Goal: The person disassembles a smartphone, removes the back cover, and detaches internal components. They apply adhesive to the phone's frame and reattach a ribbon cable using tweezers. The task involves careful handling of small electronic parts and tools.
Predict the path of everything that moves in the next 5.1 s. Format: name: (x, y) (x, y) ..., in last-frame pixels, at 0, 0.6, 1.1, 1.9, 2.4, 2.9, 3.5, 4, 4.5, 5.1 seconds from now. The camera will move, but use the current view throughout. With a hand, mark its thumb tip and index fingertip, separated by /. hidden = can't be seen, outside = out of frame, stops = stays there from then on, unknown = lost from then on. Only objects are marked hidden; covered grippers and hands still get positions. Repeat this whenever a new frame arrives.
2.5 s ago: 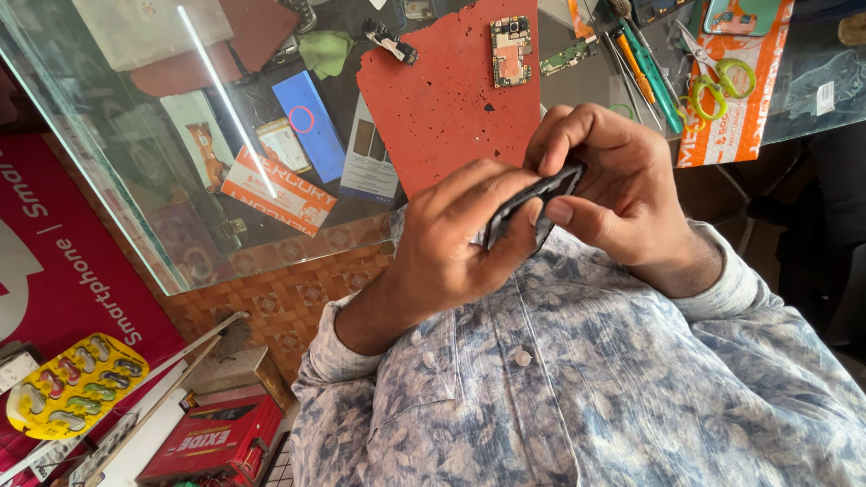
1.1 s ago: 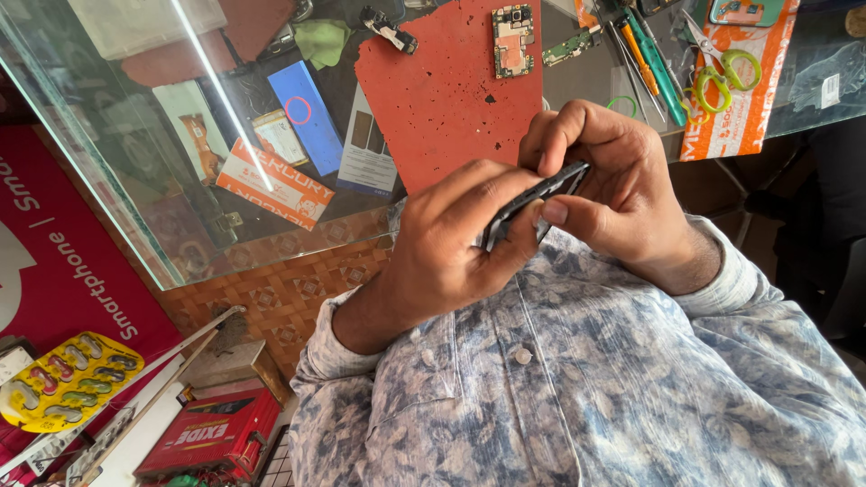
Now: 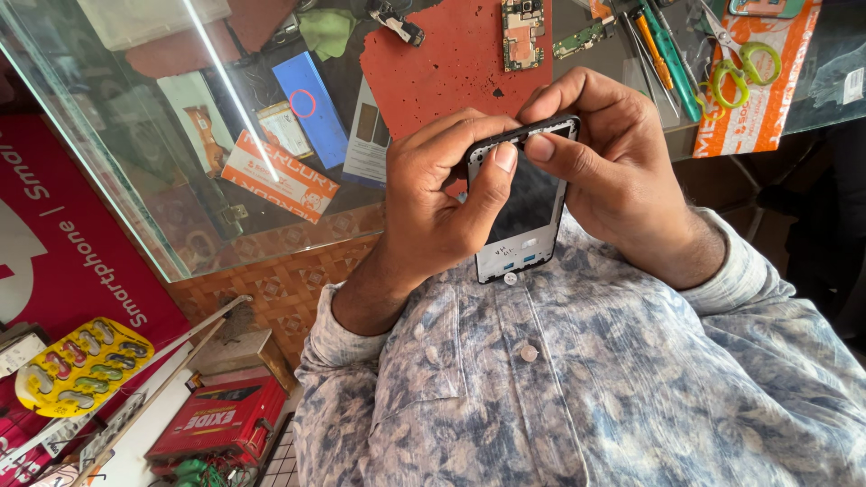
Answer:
left hand: (512, 145)/(521, 133) (520, 158)/(524, 143) (511, 166)/(526, 137) (513, 154)/(526, 137) (517, 150)/(527, 136) (521, 146)/(527, 138) (511, 148)/(529, 140) (504, 151)/(531, 132) stops
right hand: (540, 145)/(543, 125) (540, 163)/(552, 151) (547, 146)/(560, 145) (548, 145)/(556, 140) (561, 140)/(560, 136) (551, 138)/(561, 118) (546, 127)/(560, 123) (544, 126)/(563, 130) (545, 130)/(566, 133) (554, 138)/(575, 137)

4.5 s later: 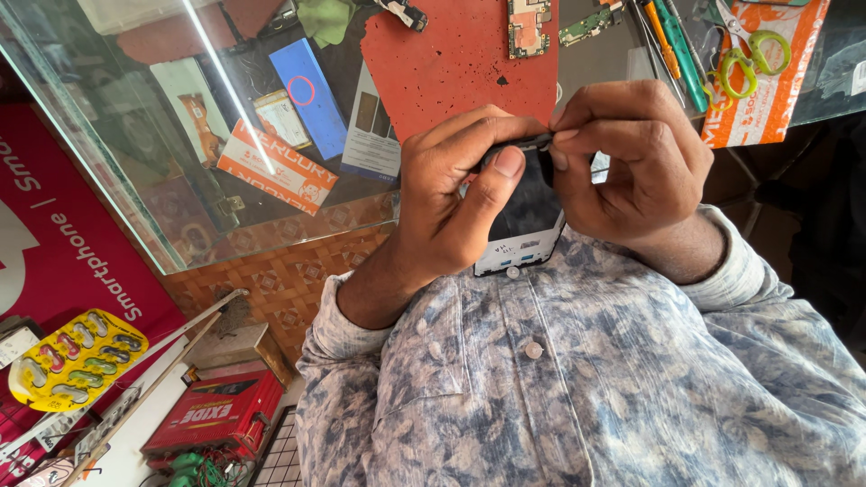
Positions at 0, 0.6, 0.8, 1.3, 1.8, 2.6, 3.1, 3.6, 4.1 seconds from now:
smartphone frame with black and silver panel: (524, 204) (526, 204) (526, 204) (525, 205) (529, 207) (545, 207) stops
left hand: (512, 152)/(537, 134) (517, 152)/(541, 137) (516, 151)/(540, 131) (519, 157)/(539, 138) (541, 149)/(543, 141) (554, 169)/(557, 151) (545, 163)/(553, 145) (547, 162)/(557, 141) (539, 158)/(545, 148)
right hand: (554, 124)/(576, 127) (563, 132)/(586, 132) (569, 131)/(590, 133) (558, 128)/(579, 131) (558, 135)/(590, 131) (577, 162)/(592, 150) (573, 155)/(588, 142) (577, 147)/(590, 137) (595, 157)/(593, 112)

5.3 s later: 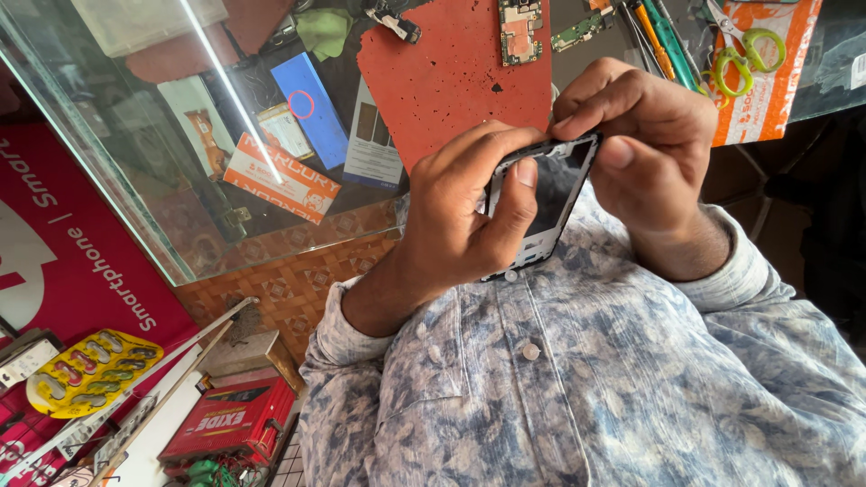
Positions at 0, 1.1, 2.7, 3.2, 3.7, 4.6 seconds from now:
smartphone frame with black and silver panel: (536, 206) (530, 199) (455, 120) (469, 124) stops
left hand: (528, 161)/(533, 142) (531, 142)/(540, 123) (439, 72)/(419, 45) (448, 71)/(424, 52) (437, 65)/(425, 61) (460, 188)/(479, 166)
right hand: (588, 143)/(577, 126) (558, 103)/(574, 97) (538, 98)/(550, 92) unknown

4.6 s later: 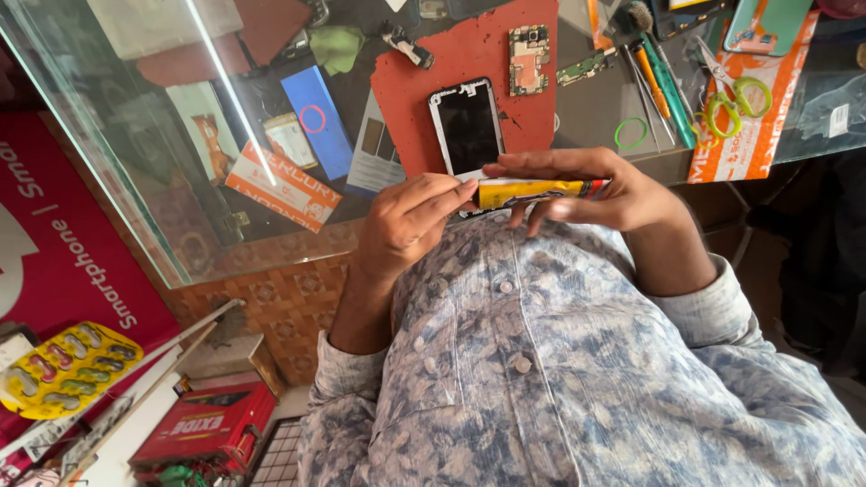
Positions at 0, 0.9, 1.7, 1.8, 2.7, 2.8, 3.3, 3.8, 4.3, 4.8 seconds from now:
yellow adhesive tube: (534, 193) (511, 204) (516, 206) (519, 185) (555, 147) (562, 139) (556, 123) (554, 124) (557, 123) (565, 120)
small white tube cap: hidden hidden hidden (450, 172) (384, 184) (377, 185) (347, 191) (355, 175) (321, 129) (313, 118)
left hand: (450, 205)/(468, 184) (443, 187)/(446, 214) (451, 174)/(439, 200) (463, 186)/(454, 173) (418, 129)/(372, 93) (466, 141)/(404, 86) (459, 126)/(409, 86) (356, 181)/(328, 169) (328, 134)/(314, 126) (347, 129)/(325, 127)
right hand: (551, 209)/(506, 163) (543, 207)/(510, 198) (520, 199)/(494, 191) (552, 187)/(511, 167) (558, 155)/(551, 121) (575, 146)/(566, 118) (557, 135)/(557, 102) (555, 135)/(553, 103) (562, 134)/(560, 101) (569, 132)/(567, 101)

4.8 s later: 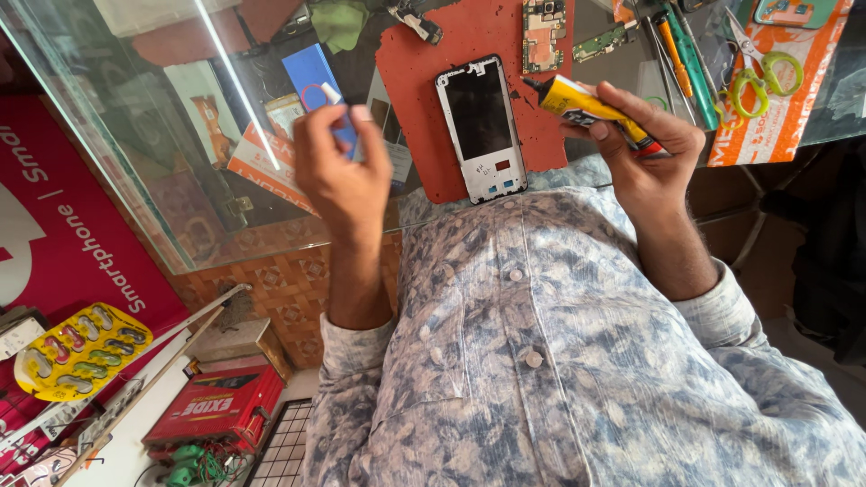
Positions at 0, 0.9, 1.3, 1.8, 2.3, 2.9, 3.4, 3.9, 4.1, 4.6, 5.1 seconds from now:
smartphone frame with black and silver panel: (480, 130) (478, 148) (484, 153) (484, 153) (485, 153) (486, 153) (487, 153) (488, 154) (489, 154) (461, 151) (443, 154)
yellow adhesive tube: (595, 111) (568, 146) (567, 146) (572, 144) (573, 145) (575, 143) (593, 156) (568, 164) (569, 164) (693, 52) (648, 56)
small white tube cap: (330, 92) (344, 45) stops
left hand: (364, 106)/(341, 103) (483, 115)/(478, 91) (491, 122)/(486, 97) (491, 123)/(486, 99) (491, 122)/(486, 97) (493, 121)/(488, 97) (495, 123)/(490, 99) (498, 128)/(491, 98) (498, 127)/(491, 96) (451, 118)/(449, 103) (424, 110)/(401, 73)
right hand: (598, 124)/(599, 91) (579, 159)/(574, 127) (568, 155)/(570, 132) (569, 156)/(570, 132) (575, 159)/(570, 134) (575, 161)/(577, 130) (584, 158)/(587, 138) (576, 171)/(568, 144) (573, 171)/(566, 145) (687, 95)/(696, 45) (559, 112)/(565, 107)

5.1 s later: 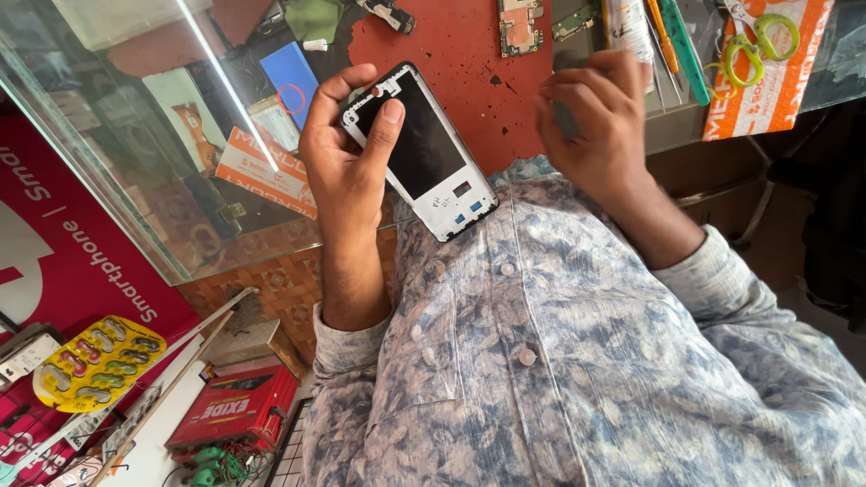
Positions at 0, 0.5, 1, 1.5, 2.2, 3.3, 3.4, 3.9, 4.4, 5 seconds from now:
smartphone frame with black and silver panel: (421, 152) (432, 160) (448, 156) (466, 153) (470, 166) (503, 207) (503, 207) (512, 213) stops
tiny thin black strip: hidden hidden hidden (492, 135) (492, 141) (524, 133) (523, 130) hidden hidden hidden
left hand: (395, 107)/(368, 71) (406, 119)/(364, 78) (437, 118)/(449, 113) (480, 123)/(473, 127) (473, 145)/(472, 140) (492, 151)/(493, 123) (490, 151)/(491, 119) (509, 168)/(511, 137) (513, 171)/(515, 144) (523, 171)/(517, 143)
right hand: (540, 97)/(545, 91) (519, 96)/(527, 94) (542, 98)/(545, 103) (518, 102)/(515, 116) (495, 132)/(511, 127) (538, 133)/(556, 123) (561, 140)/(570, 137) (548, 150)/(564, 152) (556, 146)/(569, 156) (547, 156)/(561, 157)

